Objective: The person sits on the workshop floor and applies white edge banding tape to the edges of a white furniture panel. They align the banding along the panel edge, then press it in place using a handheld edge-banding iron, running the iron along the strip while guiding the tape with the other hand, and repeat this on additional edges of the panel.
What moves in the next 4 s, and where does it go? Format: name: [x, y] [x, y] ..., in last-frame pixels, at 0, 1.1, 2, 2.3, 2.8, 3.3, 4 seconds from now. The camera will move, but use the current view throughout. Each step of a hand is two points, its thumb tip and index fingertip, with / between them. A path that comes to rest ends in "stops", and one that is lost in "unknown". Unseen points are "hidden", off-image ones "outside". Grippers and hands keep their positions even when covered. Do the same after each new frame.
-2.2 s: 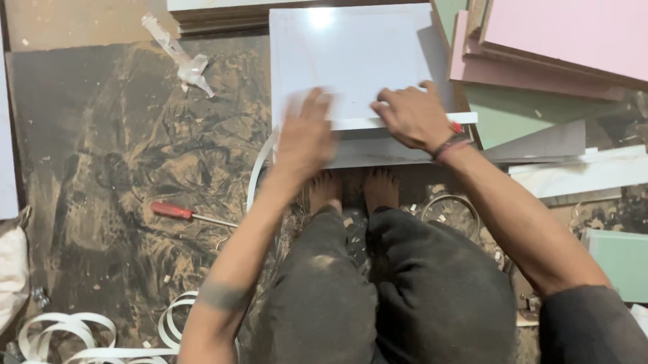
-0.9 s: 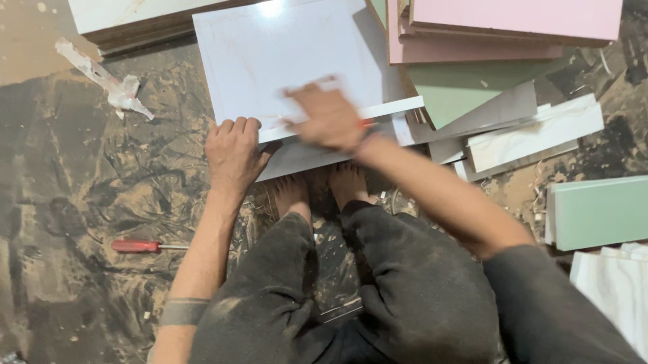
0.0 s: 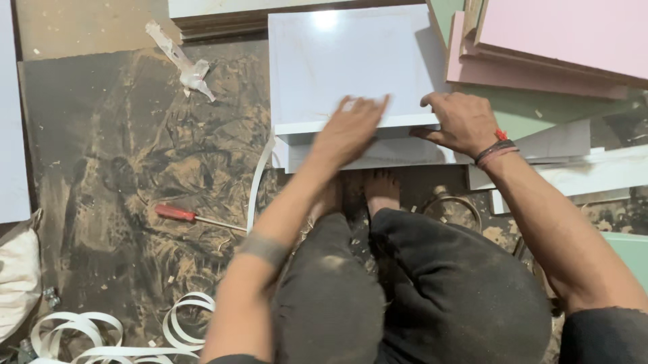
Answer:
green laminated panel: [390, 129] [399, 147] [443, 155] [439, 159] [414, 164] [372, 172] [351, 168]
white edge banding strip: [263, 162] [295, 261] [310, 243] [375, 128] [352, 132] [342, 131] [139, 323]
metal iron with black handle: [520, 251] [520, 251] [551, 312] [544, 279] [639, 192] [464, 161] [398, 172]
left hand: [364, 127]/[386, 92] [389, 147]/[392, 132] [378, 136]/[376, 112] [373, 141]/[368, 117] [359, 141]/[354, 116] [351, 140]/[349, 116] [336, 117]/[331, 131]
right hand: [415, 135]/[428, 105] [419, 150]/[426, 123] [553, 270]/[540, 281] [562, 230]/[552, 241] outside/[634, 35] outside outside

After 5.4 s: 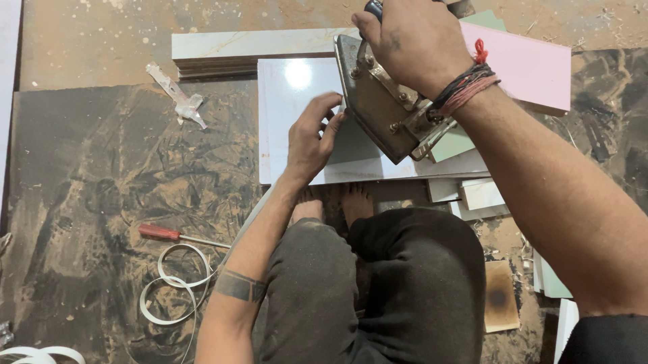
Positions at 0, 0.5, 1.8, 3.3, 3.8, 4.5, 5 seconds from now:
green laminated panel: [354, 140] [380, 122] [377, 128] [382, 130] [412, 119] [363, 125] [353, 138]
white edge banding strip: [248, 222] [259, 208] [320, 180] [276, 192] [269, 195] [332, 114] [196, 158]
metal iron with black handle: [387, 99] [465, 89] [508, 230] [493, 266] stops
left hand: [343, 115]/[338, 99] [348, 113]/[344, 100] [331, 118]/[333, 105] [347, 120]/[351, 112] [338, 124]/[336, 113] [316, 135]/[311, 123] [287, 136]/[286, 128]
right hand: [357, 19]/[385, 25] [455, 3]/[471, 12] [491, 194]/[495, 196] [338, 83]/[338, 57] [295, 123]/[287, 65] [377, 109]/[384, 86] [412, 136]/[415, 122]

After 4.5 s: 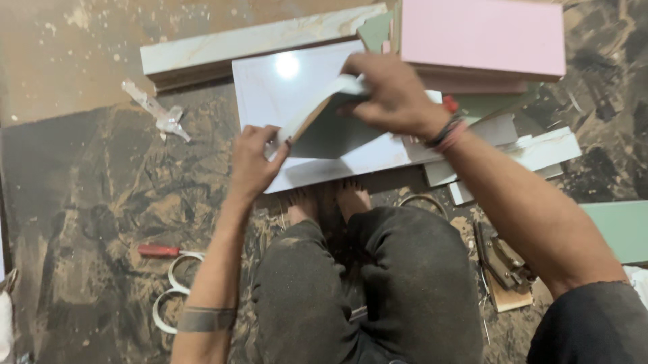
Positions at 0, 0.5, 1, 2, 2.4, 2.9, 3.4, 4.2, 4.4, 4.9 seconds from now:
green laminated panel: [334, 126] [331, 138] [331, 137] [361, 131] [363, 132] [356, 134] [354, 136] [317, 147] [318, 147] [346, 139]
white edge banding strip: [299, 119] [164, 184] [201, 143] [232, 147] [229, 149] [223, 149] [216, 155] [197, 161] [188, 175] [208, 185]
metal iron with black handle: [504, 259] [504, 259] [504, 259] [491, 241] [453, 133] [398, 109] [419, 109] [349, 124] [349, 123] [412, 111]
left hand: [288, 142]/[280, 130] [259, 146]/[258, 137] [278, 145]/[274, 123] [348, 133]/[350, 128] [347, 134]/[348, 132] [344, 133]/[343, 128] [339, 136]/[334, 133] [260, 157]/[258, 155] [256, 158]/[257, 153] [289, 153]/[290, 148]
right hand: [344, 108]/[349, 82] [396, 127]/[396, 112] [383, 124]/[384, 113] [491, 215]/[488, 229] [469, 111]/[465, 115] [393, 80]/[405, 75] [424, 76]/[437, 71] [344, 93]/[361, 87] [347, 94]/[363, 85] [410, 78]/[426, 72]

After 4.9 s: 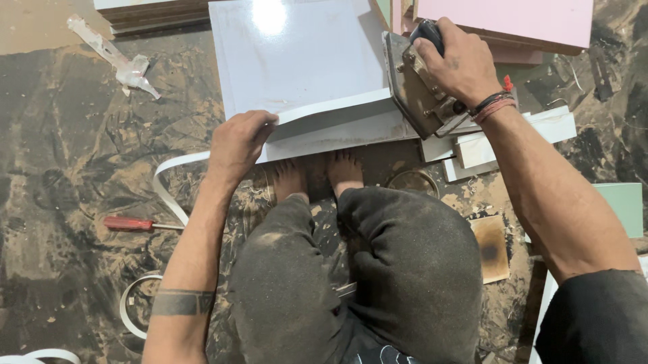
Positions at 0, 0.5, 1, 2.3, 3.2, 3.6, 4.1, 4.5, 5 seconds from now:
green laminated panel: [339, 113] [324, 118] [350, 110] [336, 114] [337, 114] [337, 110] [346, 107] [354, 106] [360, 106]
white edge banding strip: [174, 162] [244, 210] [217, 254] [217, 230] [232, 214] [225, 224] [223, 225] [223, 229] [218, 244]
metal iron with black handle: [423, 86] [335, 107] [451, 78] [401, 86] [385, 92] [284, 113] [240, 122] [230, 129] [228, 131]
left hand: [272, 126]/[273, 120] [274, 126]/[270, 112] [266, 132]/[257, 121] [262, 129]/[257, 119] [254, 130]/[252, 119] [252, 131]/[250, 118] [234, 126]/[234, 129] [243, 125]/[239, 129] [235, 118]/[231, 122]
right hand: [419, 42]/[436, 37] [315, 71]/[329, 67] [448, 39]/[456, 35] [395, 48]/[414, 39] [381, 50]/[396, 40] [277, 73]/[296, 65] [246, 77]/[268, 70] stops

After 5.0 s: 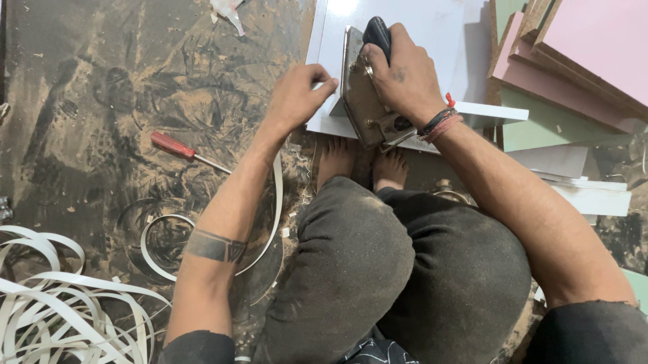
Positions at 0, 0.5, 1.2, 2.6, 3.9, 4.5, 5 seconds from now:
green laminated panel: [454, 111] [454, 111] [454, 111] [434, 124] [465, 105] [419, 101] [421, 112]
white edge banding strip: [278, 197] [268, 252] [219, 205] stops
metal iron with black handle: [373, 91] [375, 88] [376, 91] [512, 274] [516, 283] stops
left hand: [335, 83]/[326, 86] [293, 134]/[287, 115] [312, 108]/[316, 88] [341, 108]/[345, 102] [364, 92]/[361, 84] [382, 108]/[372, 73] [380, 110]/[370, 83]
right hand: [369, 46]/[388, 46] [371, 48]/[391, 48] [375, 55]/[390, 49] [529, 263]/[536, 253] [392, 59]/[391, 51] [456, 74]/[458, 88] [438, 70]/[440, 93]

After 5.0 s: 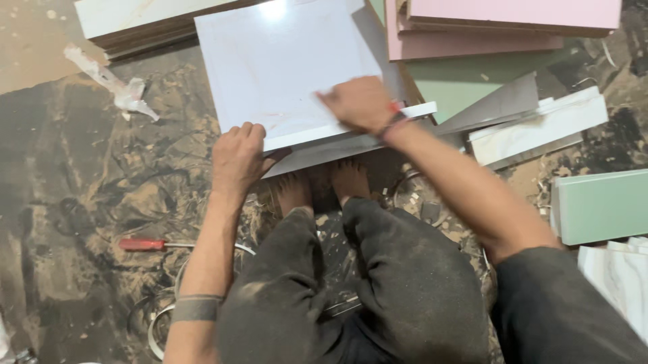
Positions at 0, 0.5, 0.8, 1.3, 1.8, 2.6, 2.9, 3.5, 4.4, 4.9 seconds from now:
green laminated panel: [324, 140] [316, 142] [351, 127] [341, 135] [335, 170] [571, 204] [607, 232] [622, 215] stops
metal iron with black handle: [515, 245] [515, 245] [515, 245] [515, 245] [515, 245] [515, 245] [515, 245] [515, 245] [426, 215] [423, 209]
scorched wooden block: [520, 278] [520, 278] [520, 278] [520, 278] [520, 278] [520, 278] [520, 278] [520, 278] [520, 278] [511, 239]
left hand: [285, 155]/[260, 138] [385, 148]/[399, 97] [297, 148]/[290, 107] [280, 157]/[266, 134] [258, 183]/[255, 180] [304, 189]/[311, 175] [308, 191]/[312, 179] [322, 203]/[323, 194] [340, 212]/[338, 199] [333, 207]/[331, 196]
right hand: [319, 95]/[339, 109] [402, 64]/[407, 84] [401, 67]/[413, 86] [289, 146]/[283, 113] [426, 157]/[411, 152] [569, 271]/[561, 257] [600, 254]/[591, 248] [581, 227]/[573, 223] [428, 200]/[435, 193] [483, 257]/[532, 230]

